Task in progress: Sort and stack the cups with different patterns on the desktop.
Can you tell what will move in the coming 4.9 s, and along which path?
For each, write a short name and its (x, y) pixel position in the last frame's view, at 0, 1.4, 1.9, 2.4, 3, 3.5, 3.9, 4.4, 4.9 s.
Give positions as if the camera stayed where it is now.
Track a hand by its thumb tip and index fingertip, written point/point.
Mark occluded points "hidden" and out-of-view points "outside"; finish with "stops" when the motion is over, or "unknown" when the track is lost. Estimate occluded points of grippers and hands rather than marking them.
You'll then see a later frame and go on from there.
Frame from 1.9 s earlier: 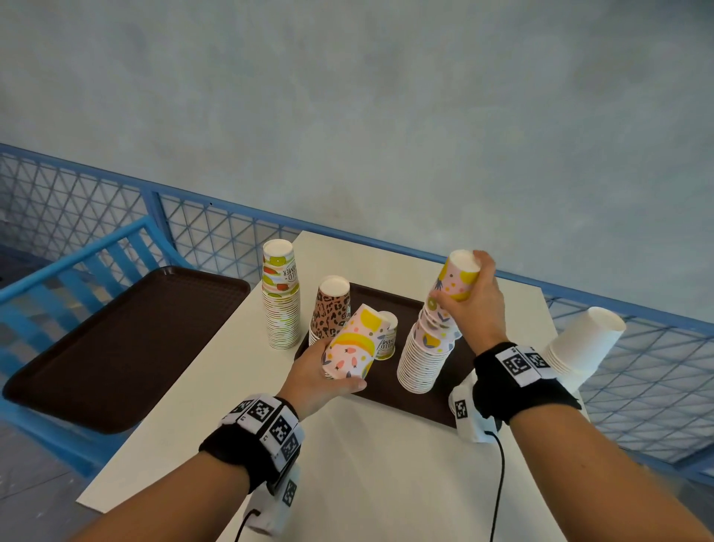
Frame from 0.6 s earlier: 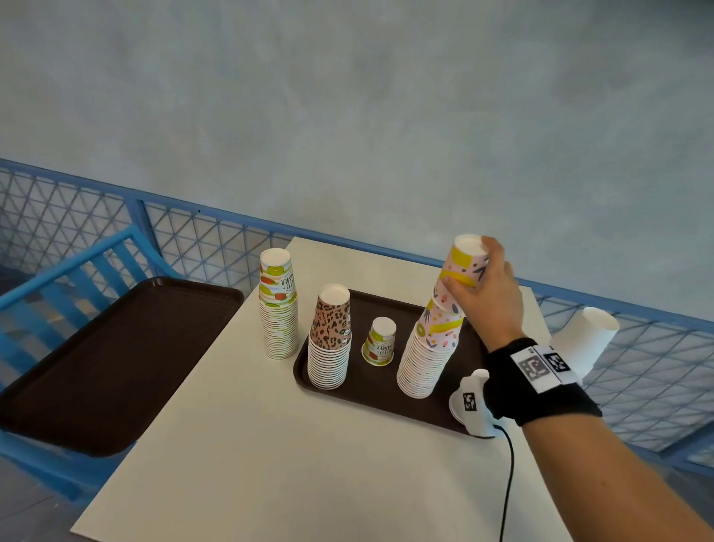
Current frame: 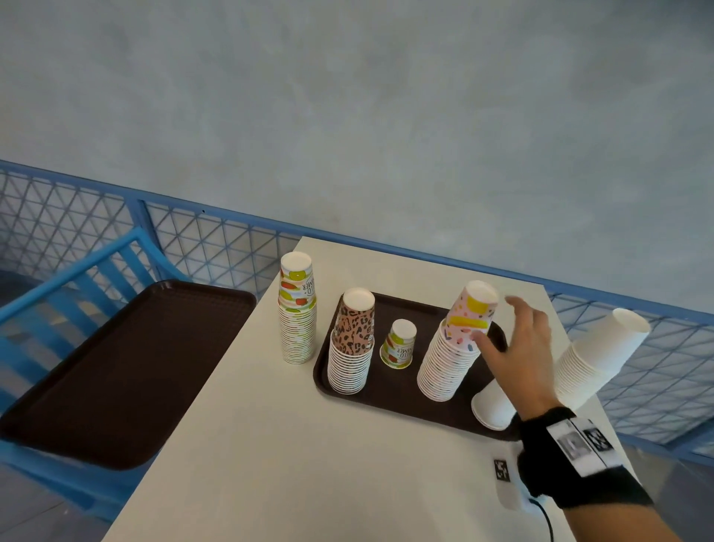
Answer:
tall stack of fruit-patterned cups: (297, 307) hidden hidden (315, 350) (308, 345) (295, 334) (278, 325) (287, 319) (308, 312)
small bunch of fruit-patterned cups: hidden hidden hidden hidden (321, 283) (411, 243) (398, 298) (380, 341) (380, 341)

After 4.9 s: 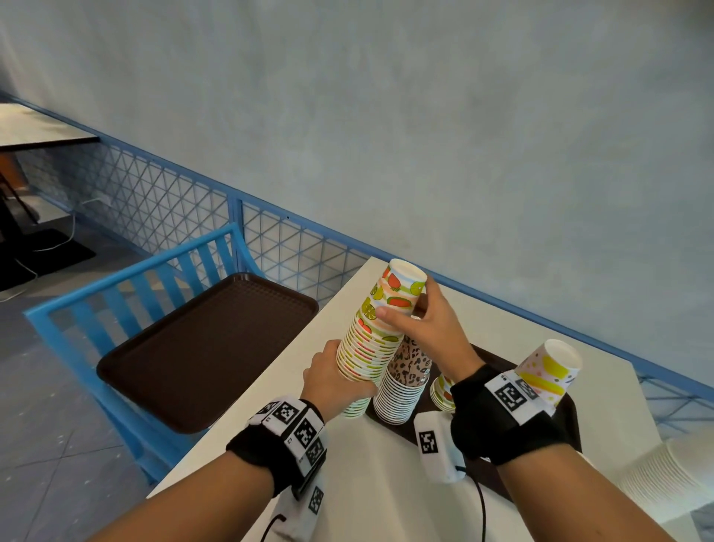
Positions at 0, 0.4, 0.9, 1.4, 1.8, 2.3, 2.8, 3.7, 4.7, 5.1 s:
tall stack of fruit-patterned cups: (376, 332) (371, 347) (369, 341) (364, 338) (381, 339) (389, 347) (371, 350) (376, 346) (369, 354) (363, 351)
small bunch of fruit-patterned cups: hidden (429, 267) (489, 316) (457, 380) (457, 380) (457, 380) (457, 380) hidden hidden hidden
small bunch of fruit-patterned cups: hidden hidden hidden hidden hidden (424, 296) (500, 290) (460, 373) (460, 373) hidden
small bunch of fruit-patterned cups: hidden hidden hidden hidden hidden hidden hidden hidden (500, 269) (477, 335)
left hand: (383, 388)/(354, 349) (381, 392)/(354, 354) (376, 391)/(349, 355) (373, 388)/(345, 352) (392, 388)/(363, 350) (396, 398)/(368, 357) (384, 398)/(355, 360) (388, 390)/(361, 354) (383, 396)/(355, 360) (377, 392)/(348, 356)
right hand: (379, 307)/(402, 272) (420, 266)/(438, 245) (473, 313)/(509, 299) (463, 341)/(504, 314) (426, 287)/(445, 264) (406, 296)/(434, 265) (485, 282)/(522, 261) (437, 280)/(458, 261) (490, 258)/(526, 238) (467, 331)/(494, 309)

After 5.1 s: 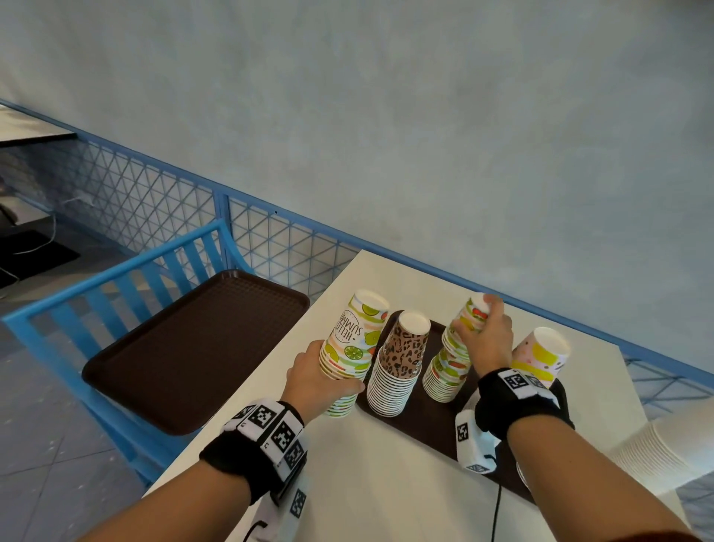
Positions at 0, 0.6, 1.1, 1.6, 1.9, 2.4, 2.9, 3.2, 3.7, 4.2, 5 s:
tall stack of fruit-patterned cups: (354, 345) (367, 343) (379, 342) (363, 353) (360, 348) (369, 343) (382, 341) (376, 357) (371, 346) stops
small bunch of fruit-patterned cups: (466, 325) (458, 361) (458, 361) (458, 361) hidden hidden hidden hidden hidden hidden hidden
small bunch of fruit-patterned cups: hidden hidden (392, 314) (487, 278) (467, 333) (467, 369) (467, 369) (467, 369) hidden hidden hidden
small bunch of fruit-patterned cups: hidden hidden hidden hidden hidden hidden (394, 318) (420, 285) (483, 303) (462, 348) (462, 348)
left hand: (368, 385)/(340, 351) (384, 381)/(355, 347) (396, 392)/(364, 350) (385, 392)/(356, 354) (383, 386)/(353, 349) (389, 378)/(360, 344) (404, 385)/(375, 345) (402, 388)/(373, 349) (389, 380)/(364, 348) (390, 371)/(367, 340) (387, 380)/(365, 345)
right hand: (458, 322)/(483, 298) (403, 288)/(432, 254) (377, 316)/(420, 268) (475, 272)/(514, 252) (458, 327)/(489, 301) (412, 285)/(437, 256) (375, 325)/(407, 272) (410, 283)/(442, 240) (470, 301)/(498, 276) (442, 286)/(466, 260) (438, 261)/(485, 225)

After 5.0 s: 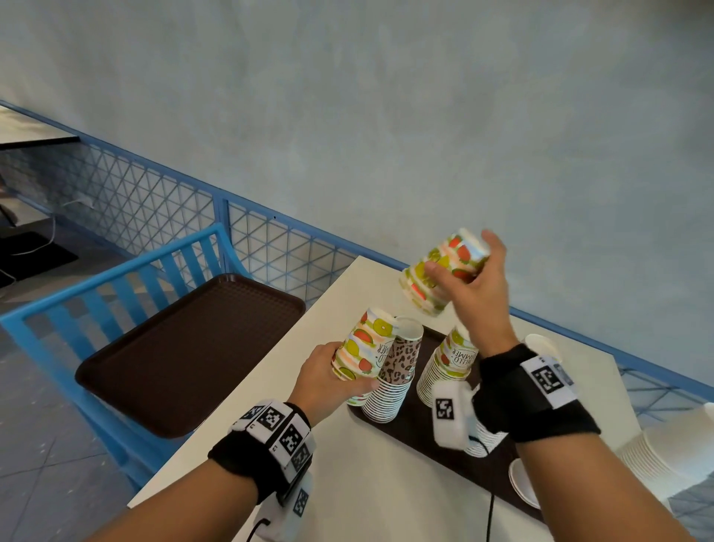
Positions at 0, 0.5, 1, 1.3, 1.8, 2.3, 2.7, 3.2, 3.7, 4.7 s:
tall stack of fruit-patterned cups: (364, 350) (363, 343) (368, 338) (381, 334) (368, 347) (366, 343) (373, 341) (386, 338) (416, 344) (452, 351)
small bunch of fruit-patterned cups: (444, 272) (475, 312) (470, 340) (470, 340) (470, 340) hidden hidden hidden hidden hidden
small bunch of fruit-patterned cups: hidden hidden hidden (390, 321) (483, 264) (471, 339) (471, 339) (471, 339) (471, 339) hidden
left hand: (379, 385)/(358, 350) (376, 377)/(357, 345) (387, 370)/(363, 339) (406, 378)/(379, 334) (383, 384)/(363, 347) (381, 380)/(361, 342) (396, 378)/(372, 343) (398, 390)/(354, 328) unknown
right hand: (430, 267)/(476, 233) (462, 314)/(495, 287) (398, 303)/(434, 265) (371, 328)/(410, 280) (474, 256)/(509, 234) (463, 313)/(490, 285) (394, 309)/(422, 276) (382, 332)/(406, 300) unknown

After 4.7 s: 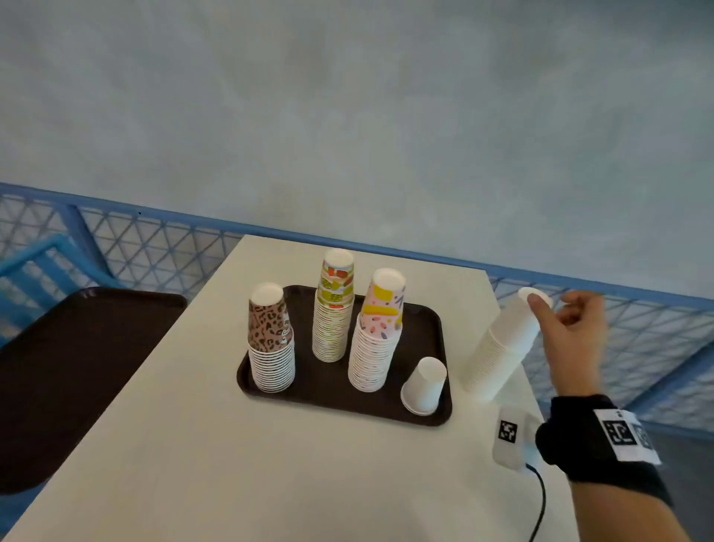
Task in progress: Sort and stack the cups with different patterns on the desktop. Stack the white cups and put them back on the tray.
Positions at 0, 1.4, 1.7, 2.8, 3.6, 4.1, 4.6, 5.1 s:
tall stack of white cups: (505, 344) hidden hidden (353, 318) (320, 334) (311, 327) (323, 321) (348, 329)
small bunch of white cups: hidden hidden hidden (365, 269) (468, 207) (442, 345) (427, 388) (427, 388)

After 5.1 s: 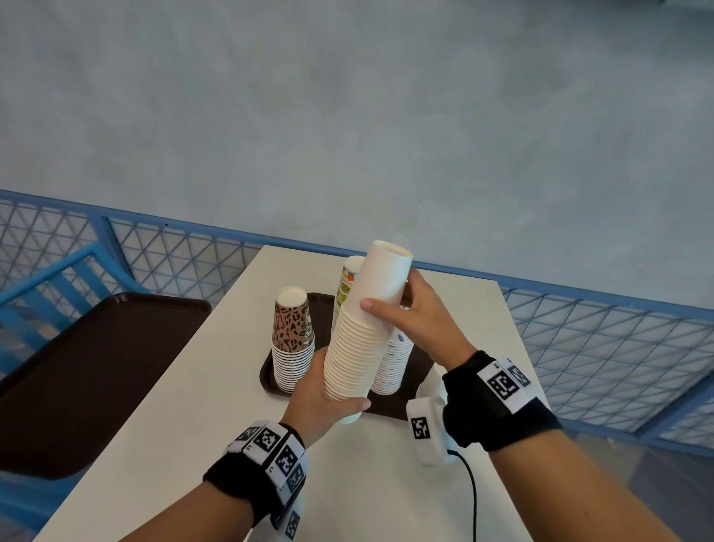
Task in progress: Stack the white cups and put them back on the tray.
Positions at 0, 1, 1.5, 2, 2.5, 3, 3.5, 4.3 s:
tall stack of white cups: (366, 327) (363, 331) (364, 329) (373, 330) (359, 341) (362, 337) (370, 336) (369, 350)
small bunch of white cups: (379, 279) (470, 313) (436, 382) (436, 382) (436, 382) hidden hidden hidden
small bunch of white cups: hidden hidden hidden (388, 289) (459, 238) (447, 352) (442, 373) (442, 373)
right hand: (362, 298)/(383, 263) (448, 320)/(481, 304) (442, 335)/(470, 305) (368, 301)/(390, 264) (441, 239)/(466, 224) (437, 351)/(468, 324) (437, 285)/(441, 271) (435, 246)/(444, 236)

